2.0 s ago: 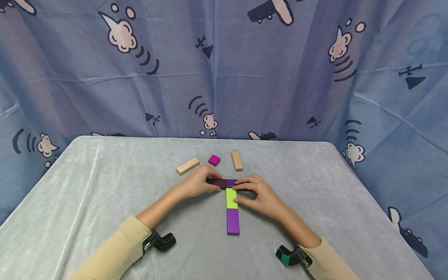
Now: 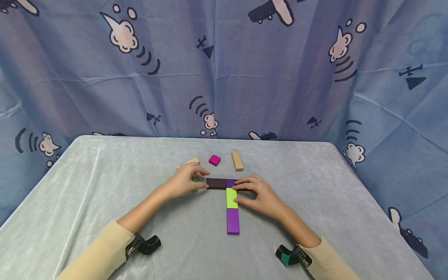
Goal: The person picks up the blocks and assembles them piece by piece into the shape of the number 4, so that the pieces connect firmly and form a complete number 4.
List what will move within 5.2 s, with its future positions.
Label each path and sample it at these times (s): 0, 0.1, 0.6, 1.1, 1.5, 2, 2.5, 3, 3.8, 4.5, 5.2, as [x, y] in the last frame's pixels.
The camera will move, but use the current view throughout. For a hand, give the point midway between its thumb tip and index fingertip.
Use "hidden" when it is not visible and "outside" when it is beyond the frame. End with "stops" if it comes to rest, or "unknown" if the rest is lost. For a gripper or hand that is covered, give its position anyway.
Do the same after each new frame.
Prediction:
left hand: [216, 180] [215, 180] [219, 180] [230, 185] [236, 190] [237, 193] stops
right hand: [241, 194] [241, 195] [241, 194] [241, 194] [241, 195] [241, 194] [244, 185] [245, 176] [246, 164] [245, 159] [243, 158]

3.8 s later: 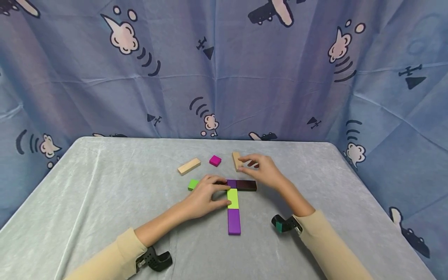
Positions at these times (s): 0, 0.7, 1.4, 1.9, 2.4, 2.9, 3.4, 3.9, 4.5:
right hand: [247, 164] [245, 159] [244, 159] [244, 160] [244, 161] [243, 162] [242, 161] stops

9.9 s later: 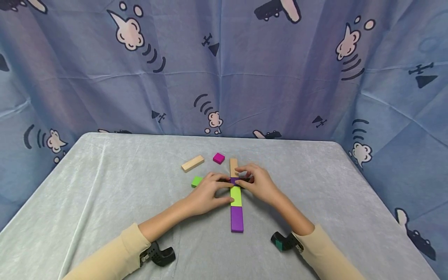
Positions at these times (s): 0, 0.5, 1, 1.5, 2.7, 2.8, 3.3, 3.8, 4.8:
left hand: [241, 192] [241, 192] [238, 188] [229, 182] [210, 183] [209, 183] [209, 182] [213, 181] [212, 179]

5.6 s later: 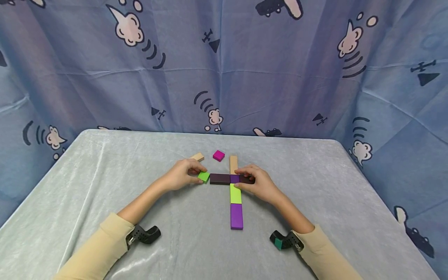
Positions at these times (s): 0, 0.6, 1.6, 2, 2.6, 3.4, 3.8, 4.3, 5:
plain wooden rectangular block: [196, 158] [196, 158] [196, 158] [194, 160] [194, 160] [201, 161] [204, 160] [207, 161] [209, 160]
left hand: [213, 176] [212, 176] [209, 160] [206, 156] [203, 159] [211, 159] [214, 160] [217, 159] [219, 156]

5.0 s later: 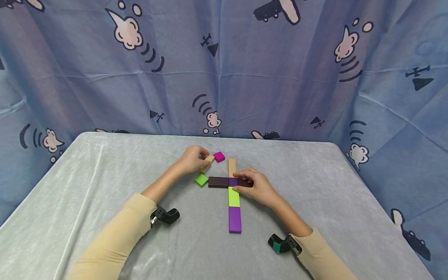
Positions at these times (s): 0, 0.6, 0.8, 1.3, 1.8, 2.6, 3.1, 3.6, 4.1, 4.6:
left hand: [218, 159] [219, 159] [219, 159] [213, 171] [209, 178] [210, 178] [207, 170] [213, 162] [214, 166] [214, 166]

